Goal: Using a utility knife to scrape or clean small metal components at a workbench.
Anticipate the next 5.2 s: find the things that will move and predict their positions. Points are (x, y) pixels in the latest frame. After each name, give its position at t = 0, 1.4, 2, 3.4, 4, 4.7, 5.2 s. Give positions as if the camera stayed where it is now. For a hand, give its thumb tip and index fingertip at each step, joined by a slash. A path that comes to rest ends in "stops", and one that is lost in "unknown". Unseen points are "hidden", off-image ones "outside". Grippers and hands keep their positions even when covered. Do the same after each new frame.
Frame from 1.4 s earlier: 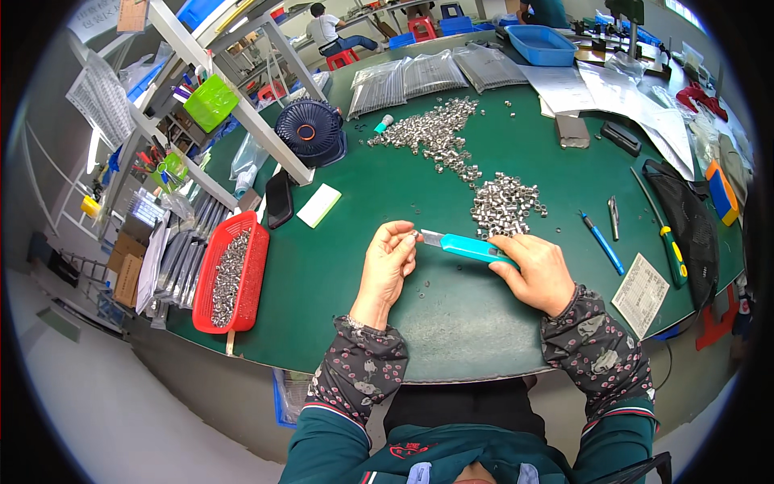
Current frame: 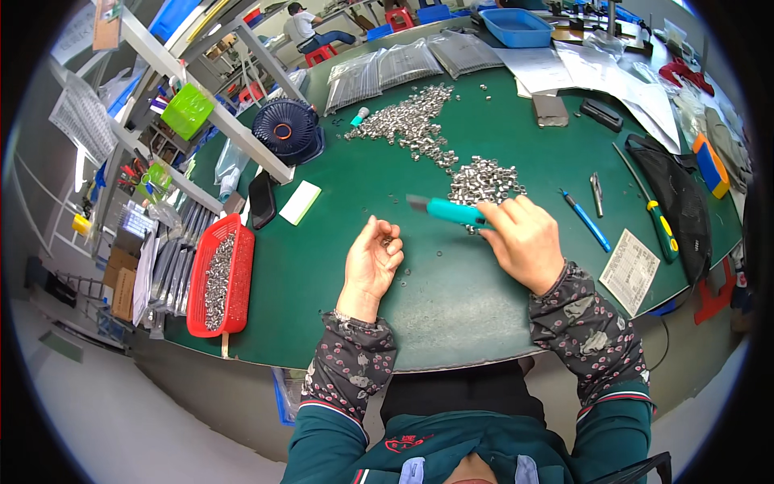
teal utility knife: (455, 212) (449, 233) (448, 237) (449, 238) (447, 239) (447, 244) (452, 225)
left hand: (372, 218)/(386, 223) (392, 233)/(390, 229) (389, 229)/(396, 228) (392, 230)/(397, 224) (384, 224)/(391, 221) (390, 226)/(396, 231) (382, 224)/(392, 232)
right hand: (488, 235)/(483, 207) (479, 250)/(476, 227) (477, 253)/(472, 229) (476, 254)/(472, 232) (475, 254)/(473, 233) (475, 258)/(470, 239) (480, 246)/(479, 219)

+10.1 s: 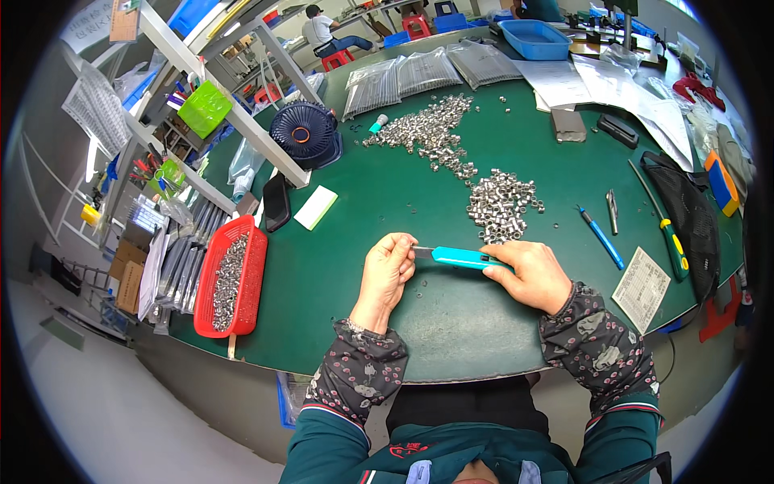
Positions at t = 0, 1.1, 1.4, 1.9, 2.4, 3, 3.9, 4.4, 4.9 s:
teal utility knife: (462, 258) (462, 259) (461, 259) (461, 261) (460, 261) (464, 254) (463, 253) (474, 225) (470, 230)
left hand: (404, 235)/(412, 241) (402, 233)/(413, 249) (401, 233)/(413, 248) (400, 233)/(409, 254) (407, 235)/(406, 263) (394, 233)/(406, 241) (404, 240)/(412, 240) (396, 233)/(409, 238) (391, 233)/(405, 242)
right hand: (487, 272)/(485, 255) (488, 273)/(488, 251) (488, 273)/(487, 252) (488, 275)/(488, 253) (494, 274)/(488, 247) (492, 270)/(491, 243) (490, 269)/(490, 243) (505, 249)/(502, 221) (508, 250)/(495, 229)

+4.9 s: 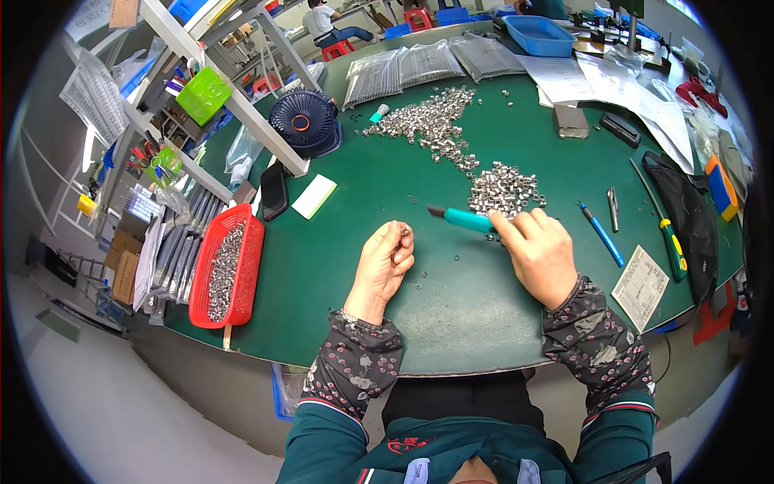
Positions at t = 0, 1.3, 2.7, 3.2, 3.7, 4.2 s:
teal utility knife: (472, 221) (485, 195) (467, 242) stops
small metal sleeve: hidden (453, 231) (417, 232) (416, 238) (418, 245) (422, 242)
left hand: (391, 222)/(405, 233) (450, 226)/(447, 227) (406, 219)/(417, 229) (408, 216)/(416, 235) (415, 222)/(414, 241) (418, 224)/(417, 245)
right hand: (509, 243)/(497, 221) (515, 226)/(511, 195) (496, 261)/(493, 235) (500, 259)/(493, 232) (505, 252)/(497, 227) (515, 250)/(498, 228)

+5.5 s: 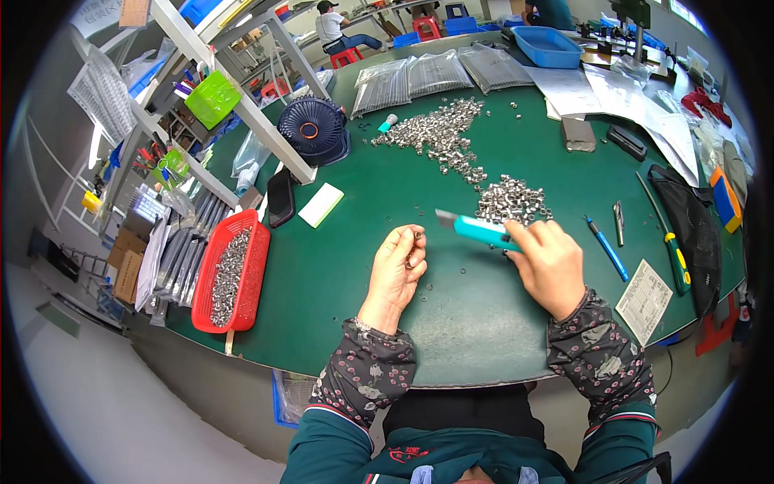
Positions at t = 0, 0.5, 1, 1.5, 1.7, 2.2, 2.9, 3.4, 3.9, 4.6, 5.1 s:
teal utility knife: (481, 231) (476, 242) (475, 253) (476, 241) (474, 246) (472, 250) (473, 249) (473, 252) (470, 251) (479, 236) (500, 205)
small metal sleeve: (417, 235) (417, 234) (423, 237) (417, 235) (420, 233) (419, 235) (418, 235) (422, 237) (415, 234) (415, 235) (426, 251)
left hand: (407, 230)/(418, 230) (407, 231)/(420, 227) (414, 232)/(425, 230) (406, 230)/(420, 227) (409, 231)/(417, 224) (410, 231)/(417, 227) (408, 232)/(417, 230) (418, 234)/(422, 232) (407, 232)/(413, 229) (407, 232)/(414, 228) (427, 230)/(429, 230)
right hand: (516, 257)/(513, 228) (506, 263)/(506, 237) (502, 272)/(498, 250) (507, 263)/(504, 234) (504, 268)/(503, 239) (500, 271)/(497, 246) (502, 269)/(501, 243) (499, 274)/(498, 250) (497, 274)/(498, 247) (505, 260)/(507, 233) (521, 234)/(526, 208)

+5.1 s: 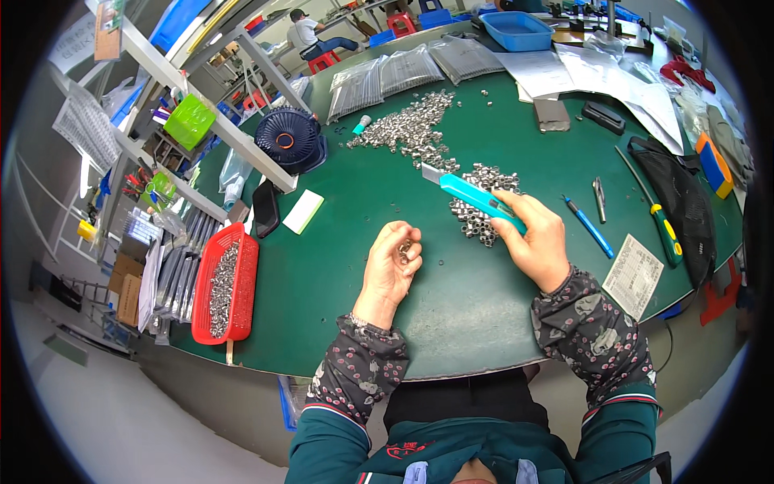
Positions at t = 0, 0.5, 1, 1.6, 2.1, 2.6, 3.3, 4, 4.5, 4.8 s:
teal utility knife: (472, 195) (467, 194) (467, 194) (448, 242) (456, 227) (448, 243) (446, 249) (445, 250) (451, 228) (458, 234)
left hand: (403, 226)/(405, 226) (447, 220)/(445, 210) (441, 220)/(434, 219) (381, 234)/(388, 230) (381, 234)/(395, 232) (383, 235)/(389, 230) (390, 236)/(398, 238) (386, 232)/(398, 244) (383, 232)/(393, 254) (379, 231)/(389, 252)
right hand: (495, 222)/(498, 195) (492, 222)/(497, 195) (492, 221)/(497, 194) (477, 258)/(473, 236) (483, 249)/(479, 221) (479, 260)/(474, 235) (477, 265)/(472, 240) (480, 263)/(472, 236) (486, 250)/(477, 219) (500, 239)/(480, 216)

